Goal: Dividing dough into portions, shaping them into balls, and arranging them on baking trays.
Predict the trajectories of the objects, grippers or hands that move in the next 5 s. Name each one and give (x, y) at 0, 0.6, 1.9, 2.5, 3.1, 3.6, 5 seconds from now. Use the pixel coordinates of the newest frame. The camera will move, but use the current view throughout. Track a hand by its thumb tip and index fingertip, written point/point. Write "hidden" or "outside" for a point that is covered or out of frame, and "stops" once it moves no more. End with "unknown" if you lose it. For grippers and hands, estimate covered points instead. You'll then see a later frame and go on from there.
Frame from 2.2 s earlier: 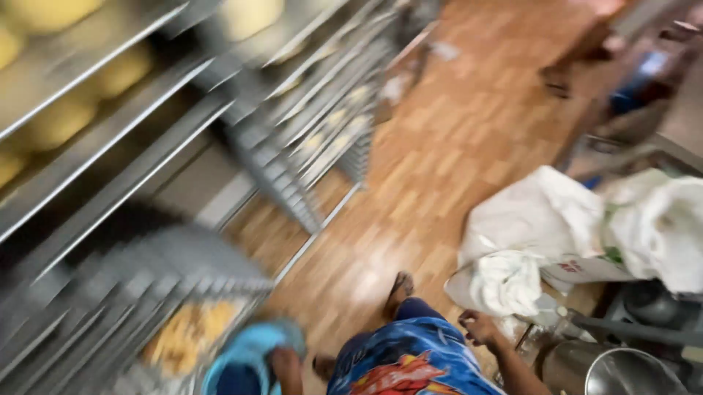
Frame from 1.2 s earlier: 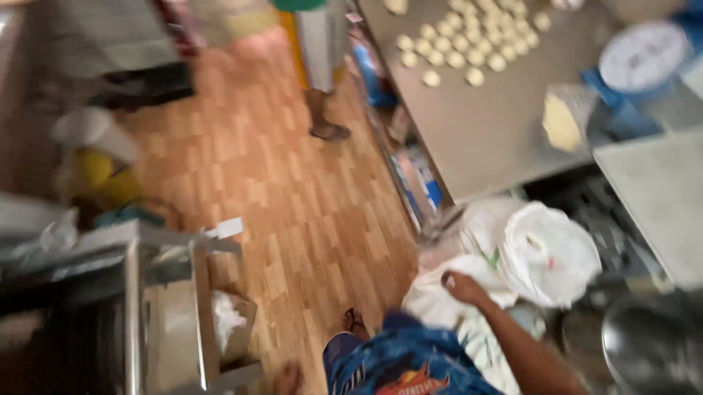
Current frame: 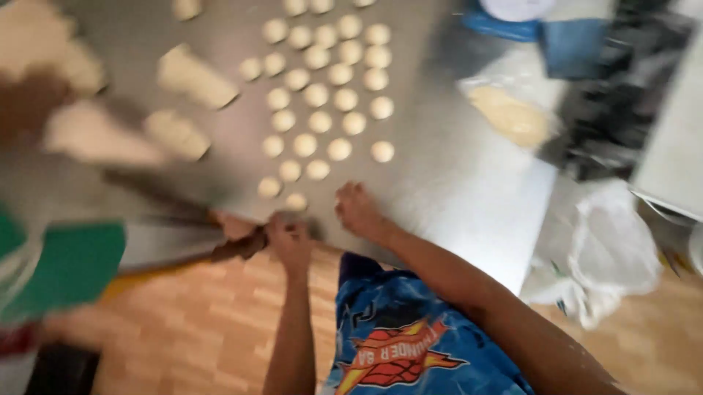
dough ball: (295, 202) (313, 207) (533, 223) (497, 143) (469, 167) (436, 171) outside
dough ball: (429, 156) (491, 180) (567, 274) (554, 245) (528, 197) (508, 192) (643, 260)
left hand: (300, 222)/(285, 212) (317, 208)/(304, 202) (534, 233)/(546, 216) (501, 150)/(503, 133) (482, 179)/(479, 156) (455, 164)/(450, 141) outside
right hand: (341, 210)/(342, 195) (479, 175)/(501, 169) (583, 276)/(589, 277) (558, 238)/(565, 241) (552, 187)/(528, 183) (536, 177)/(551, 160) (635, 264)/(640, 244)

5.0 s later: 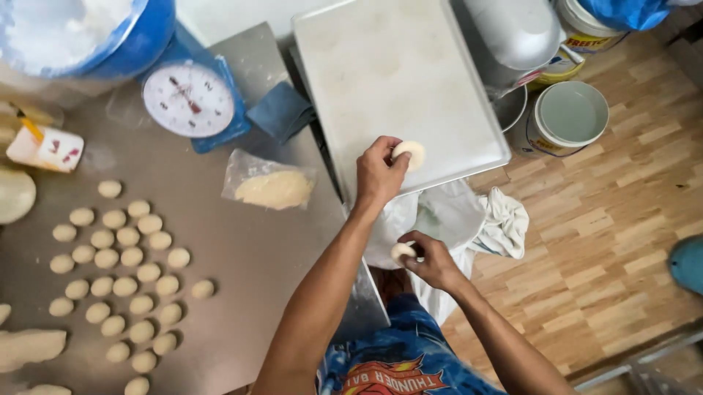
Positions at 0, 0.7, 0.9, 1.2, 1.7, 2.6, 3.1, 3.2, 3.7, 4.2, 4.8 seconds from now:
dough ball: (403, 252) (422, 103) (404, 110) (401, 112) (401, 115) (407, 118) stops
left hand: (407, 156)/(401, 145) (419, 142)/(406, 128) (416, 141)/(391, 123) (416, 142)/(392, 124) (414, 149)/(391, 132) (339, 237)/(340, 233) (194, 297)/(179, 282) (196, 294)/(180, 281) (187, 291)/(173, 282) stops
right hand: (403, 257)/(398, 238) (422, 104)/(423, 88) (404, 111)/(401, 97) (403, 107)/(400, 100) (402, 112)/(399, 107) (396, 103)/(401, 85) (178, 254)/(177, 246) (153, 259)/(161, 244) (279, 188)/(278, 182) (270, 193)/(267, 188) (252, 196)/(247, 193)

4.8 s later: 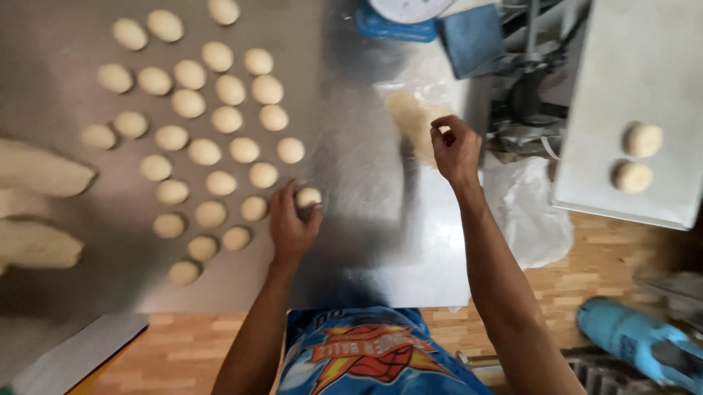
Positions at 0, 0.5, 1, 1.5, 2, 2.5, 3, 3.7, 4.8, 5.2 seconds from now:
dough ball: (309, 199) (315, 218) (362, 181) (406, 175) (375, 214) (365, 208) (375, 227) (645, 75) (682, 67) (666, 70)
dough ball: (290, 150) (286, 162) (431, 175) (446, 184) (435, 230) (441, 237) (448, 246) (700, 227) (667, 22) (674, 27)
left hand: (316, 206)/(296, 183) (330, 220)/(300, 202) (368, 184)/(361, 167) (413, 176)/(409, 160) (382, 216)/(382, 199) (418, 177)/(416, 153) (385, 230)/(373, 229) (680, 75)/(668, 63) (701, 105)/outside outside
right hand: (437, 133)/(434, 126) (296, 160)/(283, 147) (425, 186)/(437, 166) (446, 192)/(458, 180) (429, 239)/(444, 213) (434, 180)/(442, 165) (462, 260)/(464, 253) outside (693, 22)/outside outside

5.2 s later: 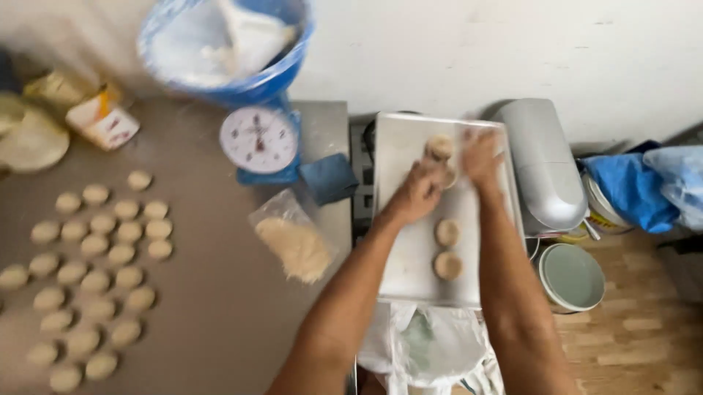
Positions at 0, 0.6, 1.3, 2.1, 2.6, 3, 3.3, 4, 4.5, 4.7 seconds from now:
dough ball: (141, 298) (137, 305) (132, 313) (284, 272) (238, 319) (225, 317) (215, 315) (240, 324) (392, 259) (408, 246)
dough ball: (159, 248) (159, 248) (223, 260) (307, 285) (295, 343) (289, 342) (286, 341) (294, 359) (467, 292) (468, 262)
left hand: (442, 186)/(446, 178) (138, 284)/(130, 271) (136, 315)/(125, 304) (280, 282)/(279, 264) (238, 326)/(241, 302) (246, 291)/(240, 267) (250, 276)/(246, 259) (232, 332)/(228, 324) (393, 266)/(394, 240) (415, 246)/(412, 227)
right hand: (464, 142)/(473, 135) (229, 241)/(224, 219) (206, 266)/(234, 250) (299, 287)/(303, 276) (277, 344)/(299, 323) (282, 303)/(297, 286) (306, 281)/(311, 275) (285, 371)/(300, 353) (472, 302)/(475, 293) (475, 266)/(478, 255)

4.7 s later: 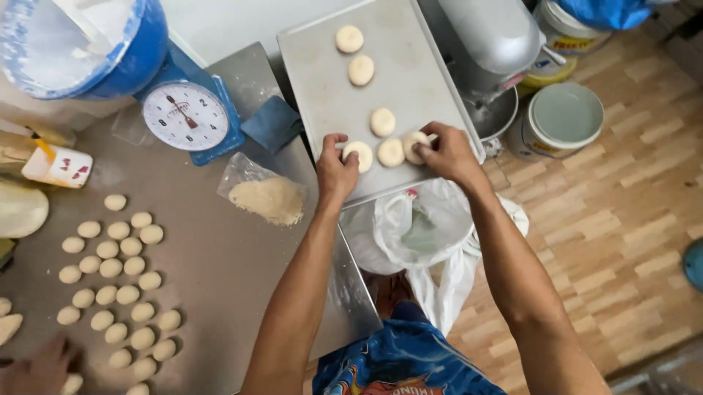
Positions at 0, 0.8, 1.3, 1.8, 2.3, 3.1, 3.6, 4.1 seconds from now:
dough ball: (169, 320) (169, 320) (169, 320) (169, 320) (169, 320) (172, 329) (207, 250) (252, 228)
dough ball: (149, 281) (149, 281) (149, 281) (149, 281) (149, 281) (170, 282) (281, 228) (297, 242)
left hand: (353, 153)/(344, 137) (394, 214)/(366, 149) (369, 192)/(370, 155) (373, 198)/(369, 155) (242, 295)/(220, 282) (170, 329)/(158, 327) (202, 257)/(194, 239) (249, 237)/(241, 220)
right hand: (415, 147)/(418, 135) (419, 196)/(413, 137) (444, 177)/(420, 132) (431, 187)/(421, 132) (281, 303)/(263, 287) (153, 291)/(158, 277) (265, 232)/(263, 222) (281, 240)/(297, 225)

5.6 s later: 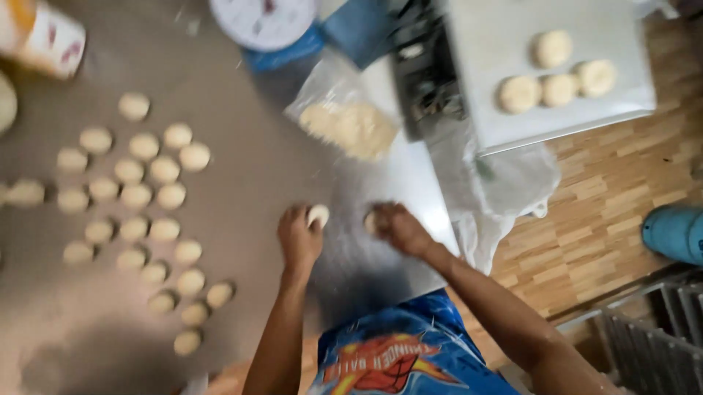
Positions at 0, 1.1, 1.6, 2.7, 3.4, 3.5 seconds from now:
dough ball: (317, 215) (513, 49) (521, 50) (534, 52) (555, 41) (541, 45)
dough ball: (373, 222) (603, 29) (572, 39) (597, 38) (589, 34) (590, 35)
left hand: (317, 222)/(311, 211) (523, 35)/(512, 27) (536, 39)/(522, 27) (550, 46)/(540, 35) (586, 97)/(566, 38) (568, 114)/(558, 48)
right hand: (378, 229)/(373, 226) (625, 17)/(624, 2) (599, 27)/(588, 15) (626, 24)/(616, 13) (621, 40)/(613, 15) (609, 56)/(600, 29)

